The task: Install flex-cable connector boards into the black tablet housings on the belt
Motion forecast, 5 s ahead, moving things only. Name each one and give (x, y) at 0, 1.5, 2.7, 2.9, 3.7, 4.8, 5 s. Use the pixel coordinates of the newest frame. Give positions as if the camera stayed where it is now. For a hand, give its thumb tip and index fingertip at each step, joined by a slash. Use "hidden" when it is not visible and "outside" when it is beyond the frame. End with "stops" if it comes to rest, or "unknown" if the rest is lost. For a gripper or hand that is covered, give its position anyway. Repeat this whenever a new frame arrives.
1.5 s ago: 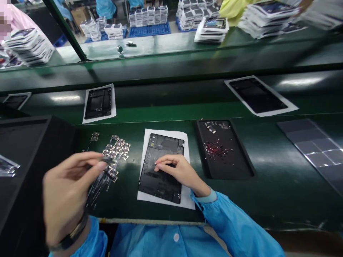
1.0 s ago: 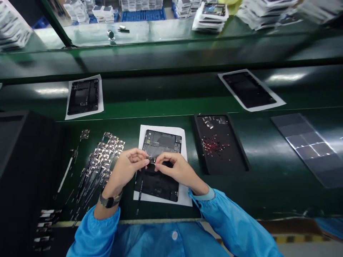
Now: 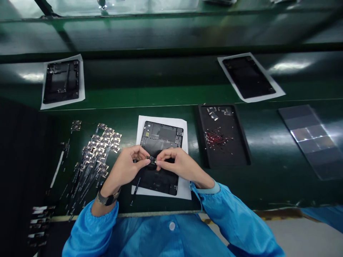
connector board with flex cable: (152, 161) (138, 145) (144, 144) (148, 149) (163, 173) (163, 179) (163, 180)
left hand: (151, 159)/(150, 158) (137, 148)/(134, 142) (148, 152)/(143, 146) (152, 157)/(146, 150) (169, 176)/(163, 169) (167, 179)/(162, 176) (167, 180)/(162, 176)
right hand: (155, 162)/(156, 166) (176, 171)/(178, 175) (164, 181)/(162, 182) (166, 177)/(163, 181) (166, 178)/(165, 184) (166, 181)/(167, 188) (166, 181)/(168, 188)

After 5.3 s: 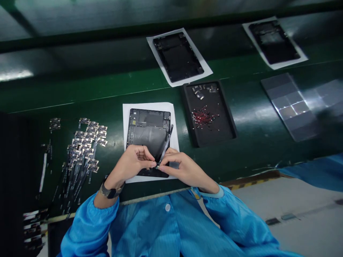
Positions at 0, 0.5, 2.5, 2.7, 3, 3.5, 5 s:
black tablet housing on white sheet: (148, 142) (148, 142) (148, 145) (142, 132) (121, 87) (111, 69) (64, 65)
black tablet housing on white sheet: (178, 56) (178, 56) hidden (146, 55) (161, 89) (155, 138) (153, 139)
connector board with flex cable: (156, 166) (155, 164) (109, 85) stops
left hand: (157, 164)/(153, 162) (156, 162)/(151, 162) (136, 108)/(135, 109) (130, 96)/(129, 98) (113, 46)/(110, 46) (104, 37)/(102, 39) (94, 170)/(92, 169)

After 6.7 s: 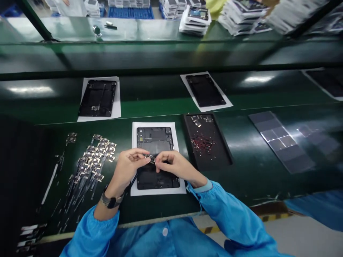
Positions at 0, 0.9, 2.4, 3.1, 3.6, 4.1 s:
connector board with flex cable: (151, 158) (151, 161) (152, 162) (153, 162) (126, 144) (149, 156)
left hand: (152, 159)/(150, 154) (152, 161)/(150, 156) (153, 162)/(150, 158) (153, 162)/(149, 158) (131, 148)/(128, 141) (153, 160)/(150, 154)
right hand: (154, 164)/(156, 166) (153, 164)/(156, 167) (154, 164)/(156, 167) (158, 165)/(157, 165) (168, 169)/(169, 172) (172, 172)/(167, 169)

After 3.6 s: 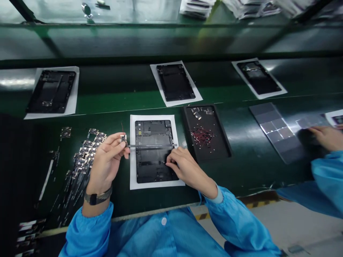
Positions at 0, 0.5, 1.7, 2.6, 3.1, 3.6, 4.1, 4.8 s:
connector board with flex cable: (124, 138) (149, 149) (163, 167) (161, 172) (161, 174) (161, 174) (161, 176) (155, 173)
left hand: (128, 142)/(126, 135) (152, 155)/(148, 148) (168, 166)/(163, 165) (167, 169)/(164, 168) (166, 169)/(164, 168) (167, 169)/(164, 168) (170, 172)/(164, 171) (155, 172)/(156, 175)
right hand: (167, 162)/(168, 166) (171, 165)/(166, 162) (166, 169)/(165, 174) (166, 172)/(167, 177) (167, 173)/(168, 178) (167, 172)/(168, 178) (167, 173)/(168, 178) (174, 139)/(169, 139)

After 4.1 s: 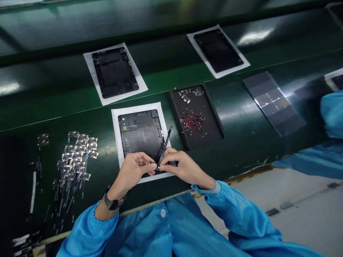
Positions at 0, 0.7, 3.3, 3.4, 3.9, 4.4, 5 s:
connector board with flex cable: (157, 167) (147, 171) (74, 97) stops
connector board with flex cable: hidden hidden hidden hidden (64, 187) (79, 181) (124, 163)
left hand: (159, 166)/(154, 165) (146, 167)/(147, 170) (61, 180)/(62, 173) (76, 182)/(76, 177) (68, 186)/(73, 183) (84, 176)/(81, 178) (121, 161)/(118, 155)
right hand: (157, 167)/(159, 171) (157, 132)/(153, 131) (184, 120)/(181, 120) (182, 120)/(179, 120) (188, 112)/(188, 110) (192, 107)/(193, 105) (138, 165)/(142, 166)

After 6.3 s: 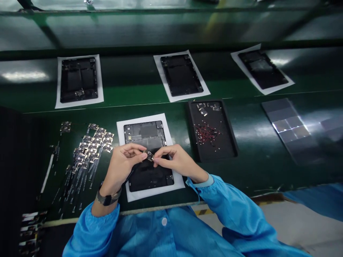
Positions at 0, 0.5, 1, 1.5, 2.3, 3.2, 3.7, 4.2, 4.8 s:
connector board with flex cable: (150, 155) (151, 155) (151, 155) (152, 156) (127, 139) (161, 169) (161, 170) (161, 171) (162, 172)
left hand: (148, 154)/(145, 150) (149, 153)/(147, 150) (149, 154)/(147, 150) (152, 155)/(149, 151) (129, 145)/(124, 138) (166, 172)/(158, 164) (165, 171)/(155, 167) (165, 173)/(155, 169) (167, 175)/(155, 170)
right hand: (153, 160)/(154, 163) (153, 158)/(154, 162) (153, 158)/(153, 161) (153, 159)/(153, 161) (167, 168)/(164, 170) (163, 173)/(163, 179) (163, 172)/(165, 179) stops

